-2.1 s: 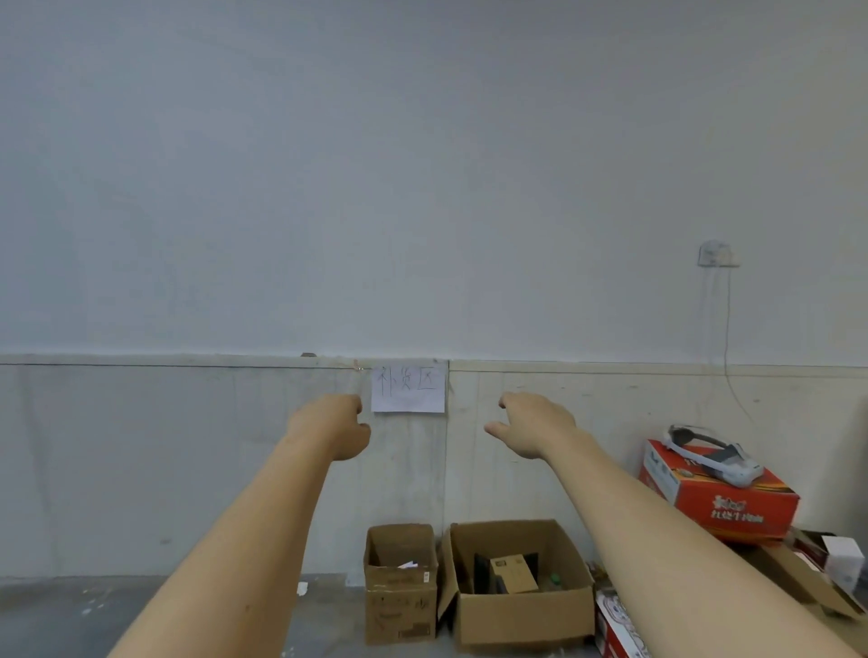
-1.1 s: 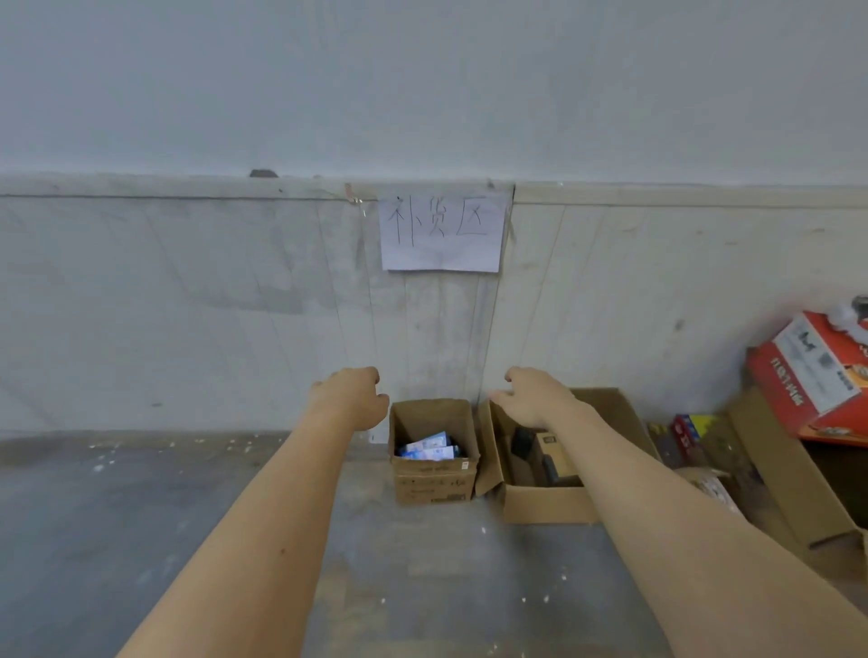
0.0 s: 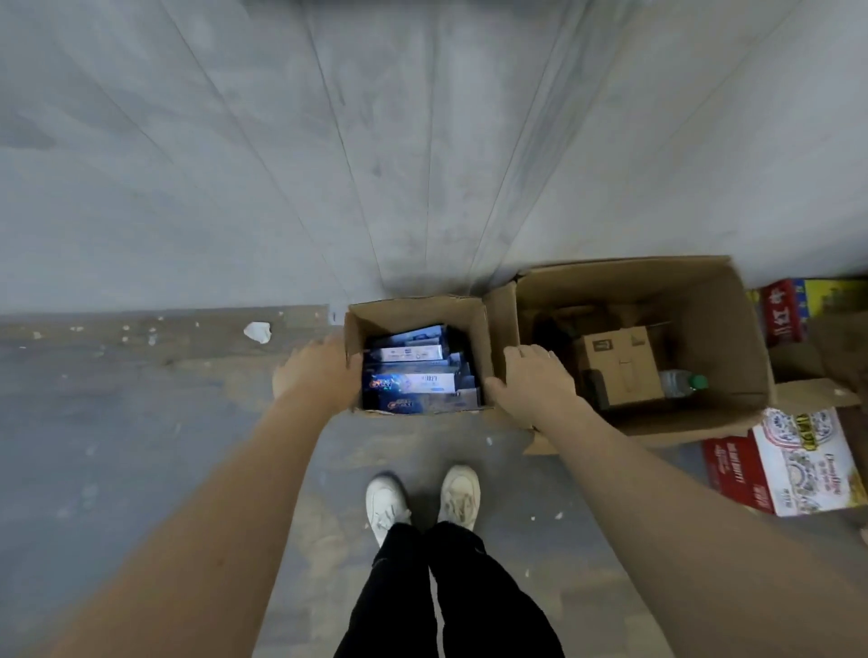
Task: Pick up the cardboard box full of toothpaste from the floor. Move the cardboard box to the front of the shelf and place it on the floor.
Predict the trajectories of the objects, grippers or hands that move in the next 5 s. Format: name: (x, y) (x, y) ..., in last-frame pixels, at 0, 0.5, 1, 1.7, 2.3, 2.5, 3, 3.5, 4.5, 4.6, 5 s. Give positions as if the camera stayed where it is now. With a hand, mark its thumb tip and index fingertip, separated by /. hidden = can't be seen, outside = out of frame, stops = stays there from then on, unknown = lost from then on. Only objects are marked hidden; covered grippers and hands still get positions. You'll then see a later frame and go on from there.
small open cardboard box: (419, 355) (419, 355) (426, 357) (379, 370) outside outside outside outside hidden hidden outside
left hand: (351, 350)/(332, 341) (366, 358)/(331, 362) (358, 358)/(347, 368) (252, 395)/(244, 392) outside unknown
right hand: (488, 374)/(507, 347) (472, 352)/(504, 331) (477, 358)/(489, 348) (452, 350)/(470, 356) outside outside outside outside unknown

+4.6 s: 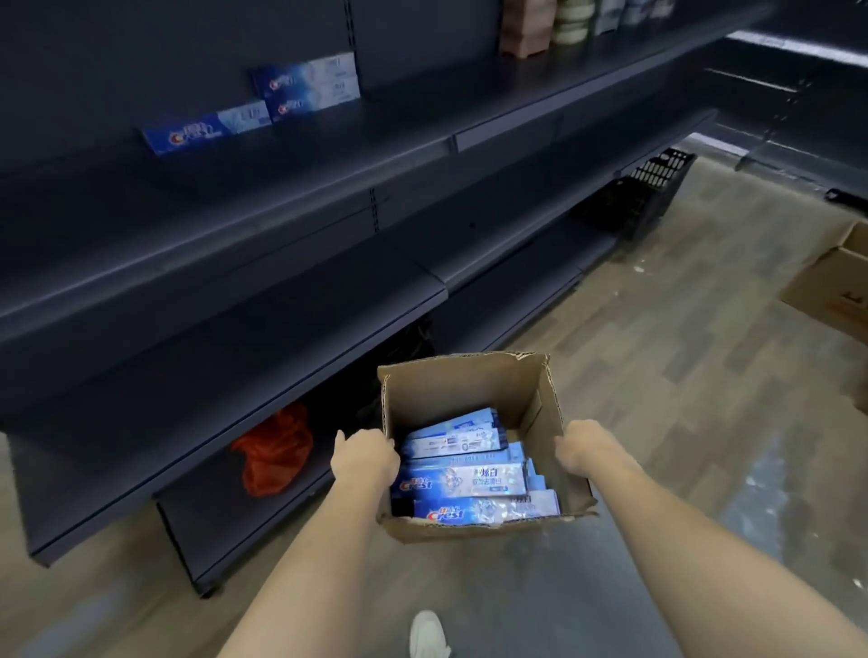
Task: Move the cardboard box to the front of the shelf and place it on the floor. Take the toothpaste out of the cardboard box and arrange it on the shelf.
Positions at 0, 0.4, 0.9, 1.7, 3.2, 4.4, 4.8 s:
small open cardboard box: (477, 445) (494, 381) (488, 358) (457, 410) (450, 395) stops
blue and white toothpaste carton: (460, 480) (460, 480) (460, 480) (460, 480) (460, 480) (459, 472) (459, 446)
blue and white toothpaste carton: (450, 444) (450, 444) (450, 444) (450, 444) (450, 444) (432, 433) (445, 406)
left hand: (386, 435)/(378, 443) (412, 401)/(406, 408) (432, 403)/(429, 406) (421, 441)/(417, 450) (443, 441)/(441, 429) (443, 438)/(441, 434) (448, 413)/(446, 402)
right hand: (565, 440)/(570, 438) (554, 375)/(555, 378) (532, 351)/(533, 356) (490, 396)/(489, 397) (456, 402)/(448, 399) (448, 417)/(436, 412) (461, 395)/(445, 380)

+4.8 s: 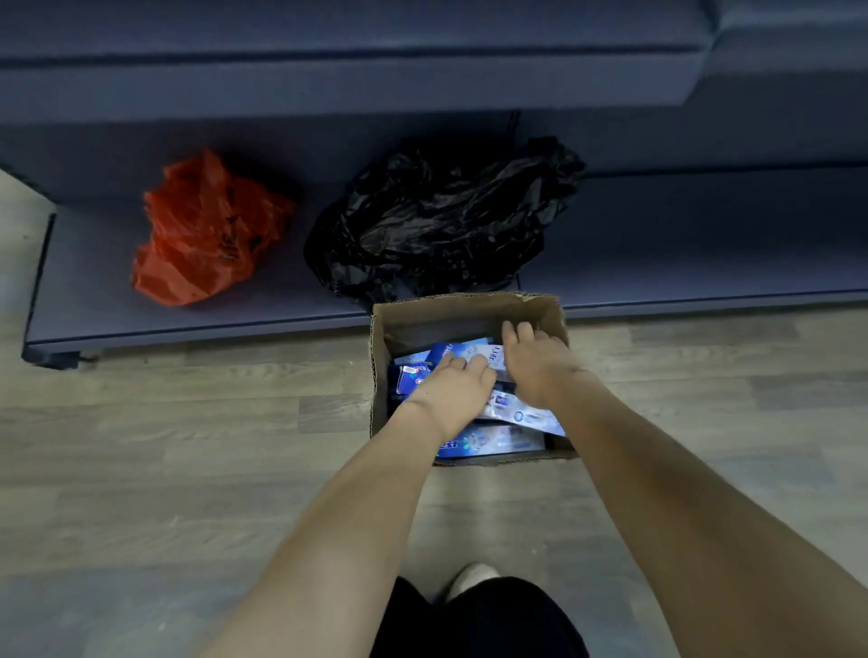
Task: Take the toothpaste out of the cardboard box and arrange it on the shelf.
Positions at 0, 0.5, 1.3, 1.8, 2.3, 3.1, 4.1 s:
blue and white toothpaste carton: (483, 402) (457, 394) hidden hidden hidden hidden hidden
blue and white toothpaste carton: (481, 360) (513, 319) hidden hidden hidden hidden hidden
left hand: (463, 391)/(479, 365) (464, 424)/(470, 349) unknown
right hand: (517, 373)/(510, 322) (655, 357)/(643, 274) unknown

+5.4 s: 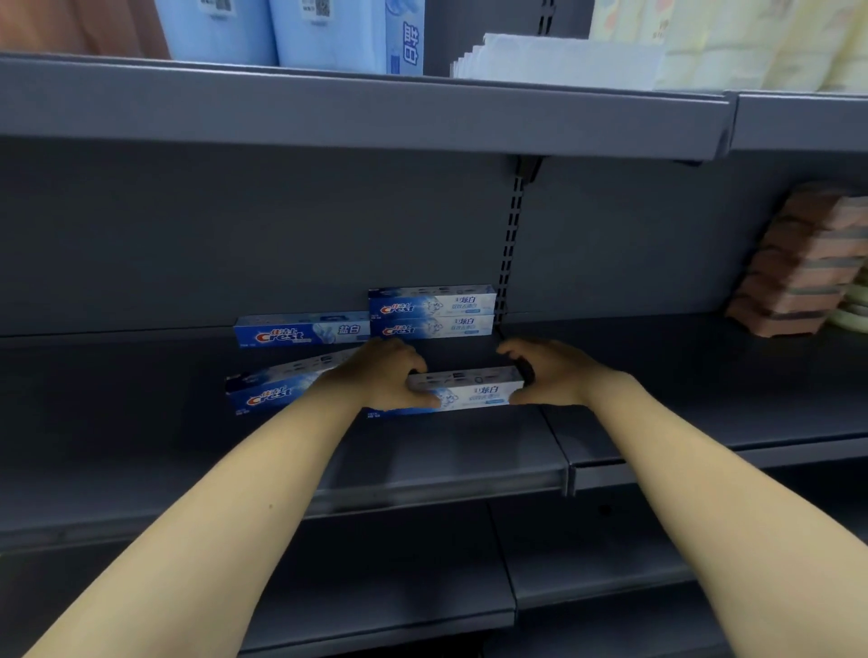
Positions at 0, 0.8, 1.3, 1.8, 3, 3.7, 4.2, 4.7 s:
blue and white toothpaste carton: (306, 380) (308, 375) (281, 376) (302, 375) (432, 355) (433, 345) (436, 350) (436, 354)
blue and white toothpaste carton: (445, 391) (432, 388) (443, 351) (432, 336) (437, 330) stops
left hand: (439, 397)/(423, 378) (360, 354)/(352, 344) (301, 372)/(304, 349) (317, 373)/(326, 346) (438, 355)/(437, 338) (440, 345)/(439, 329) (465, 364)/(447, 332) (471, 480)/(454, 458)
right hand: (510, 398)/(495, 346) (455, 380)/(445, 353) (463, 348)/(456, 326) (448, 331)/(446, 321) (506, 331)/(502, 319) (499, 337)/(497, 327) (496, 357)/(494, 334) (516, 454)/(509, 445)

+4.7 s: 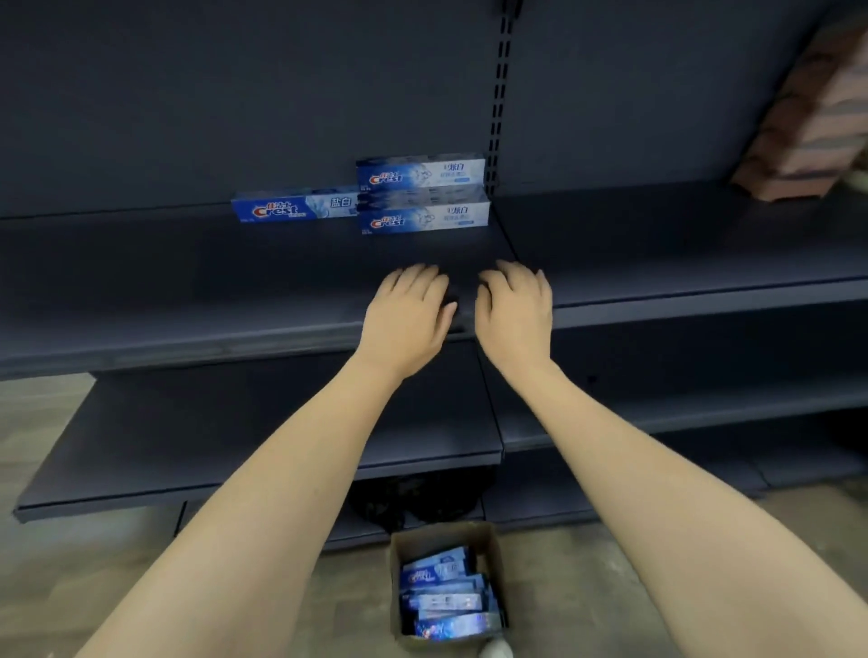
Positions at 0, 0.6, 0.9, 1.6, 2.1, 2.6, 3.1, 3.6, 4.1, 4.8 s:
blue and white toothpaste carton: (445, 601) (445, 601) (445, 601) (445, 601) (444, 590) (441, 565) (384, 524) (254, 432) (222, 317) (313, 250)
blue and white toothpaste carton: (456, 625) (456, 625) (456, 625) (456, 625) (456, 625) (465, 602) (436, 569) (430, 466) (468, 341) (513, 246)
left hand: (446, 309)/(435, 298) (420, 545)/(423, 532) (424, 563)/(427, 554) (426, 600)/(432, 590) (428, 594)/(433, 582) (429, 575)/(435, 549) (384, 528)/(382, 500) (280, 406)/(283, 368) (235, 327)/(238, 285) (332, 272)/(308, 228)
right hand: (490, 291)/(485, 287) (471, 552)/(469, 534) (472, 576)/(470, 558) (451, 621)/(449, 604) (453, 633)/(459, 610) (471, 606)/(465, 579) (449, 568)/(440, 533) (447, 457)/(446, 419) (482, 334)/(483, 316) (508, 263)/(505, 222)

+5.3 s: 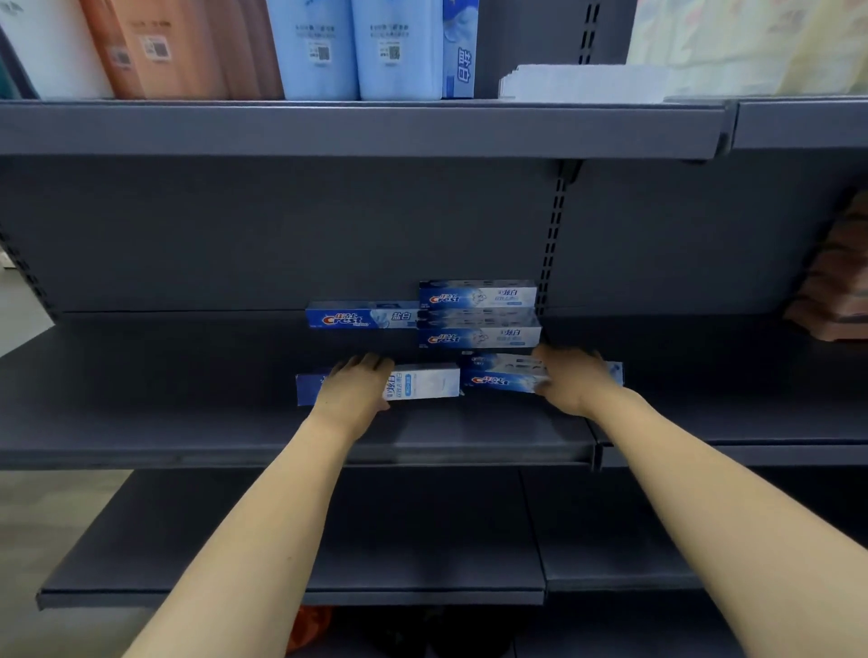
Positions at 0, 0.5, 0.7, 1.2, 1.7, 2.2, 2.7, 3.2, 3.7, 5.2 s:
blue and white toothpaste carton: (378, 385) (380, 385) (380, 382) (378, 388) (379, 385) (397, 377) (403, 370) (406, 370) (407, 374) (472, 366)
blue and white toothpaste carton: (542, 374) (527, 374) (531, 377) (527, 375) (478, 330) (476, 309) stops
left hand: (388, 396)/(388, 355) (402, 393)/(395, 356) (398, 383)/(396, 354) (448, 380)/(440, 368) (444, 379)/(442, 354) (441, 378)/(435, 339) (426, 375)/(419, 368) (428, 381)/(424, 360) (428, 382)/(424, 355) (442, 359)/(450, 345)
right hand: (538, 380)/(535, 350) (526, 378)/(525, 364) (531, 358)/(537, 361) (552, 378)/(548, 366) (501, 332)/(493, 313) (495, 308)/(489, 292) (494, 303)/(474, 292) (484, 309)/(474, 283) (438, 356)/(452, 380) (511, 367)/(516, 341)

